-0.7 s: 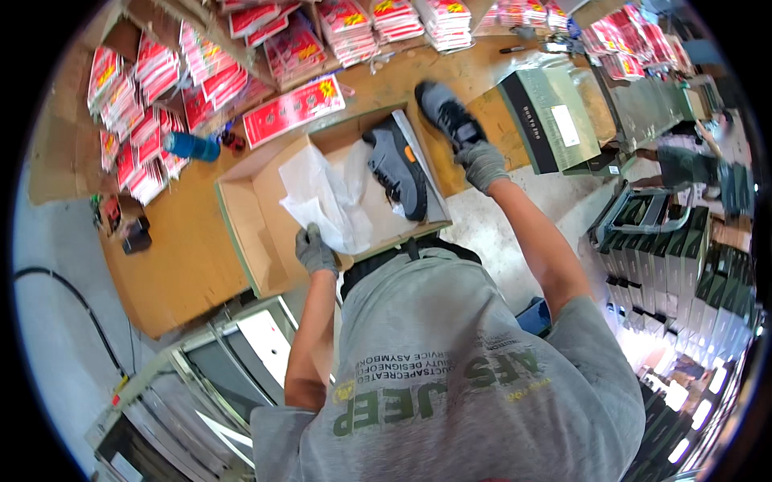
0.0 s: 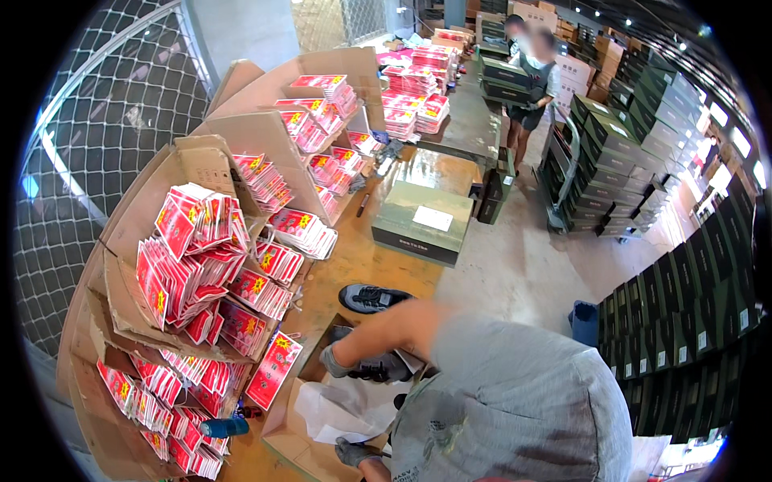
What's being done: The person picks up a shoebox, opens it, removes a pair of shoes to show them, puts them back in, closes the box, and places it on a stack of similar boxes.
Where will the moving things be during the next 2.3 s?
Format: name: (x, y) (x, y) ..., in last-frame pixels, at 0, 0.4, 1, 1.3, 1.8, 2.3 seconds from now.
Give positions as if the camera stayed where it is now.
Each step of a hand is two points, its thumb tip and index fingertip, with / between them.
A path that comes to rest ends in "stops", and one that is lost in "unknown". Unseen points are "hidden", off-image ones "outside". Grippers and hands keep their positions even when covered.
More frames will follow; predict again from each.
gray and black sneaker: (375, 299) (375, 299) (375, 299) (381, 305) (392, 306) (378, 340)
gray and black sneaker: (376, 363) (325, 353) (347, 364) (345, 375) (345, 383) (356, 373)
white tissue paper: (344, 410) (325, 398) stops
left hand: (337, 436)/(339, 434) (350, 415)/(314, 427) (370, 385)/(348, 365) (374, 401)/(350, 380) (379, 410)/(349, 389) (386, 399)/(354, 386)
right hand: (339, 384)/(325, 387) (346, 359)/(334, 345) (377, 280)/(370, 263) (406, 310)/(406, 303) (409, 300)/(393, 292) (417, 353)/(395, 323)

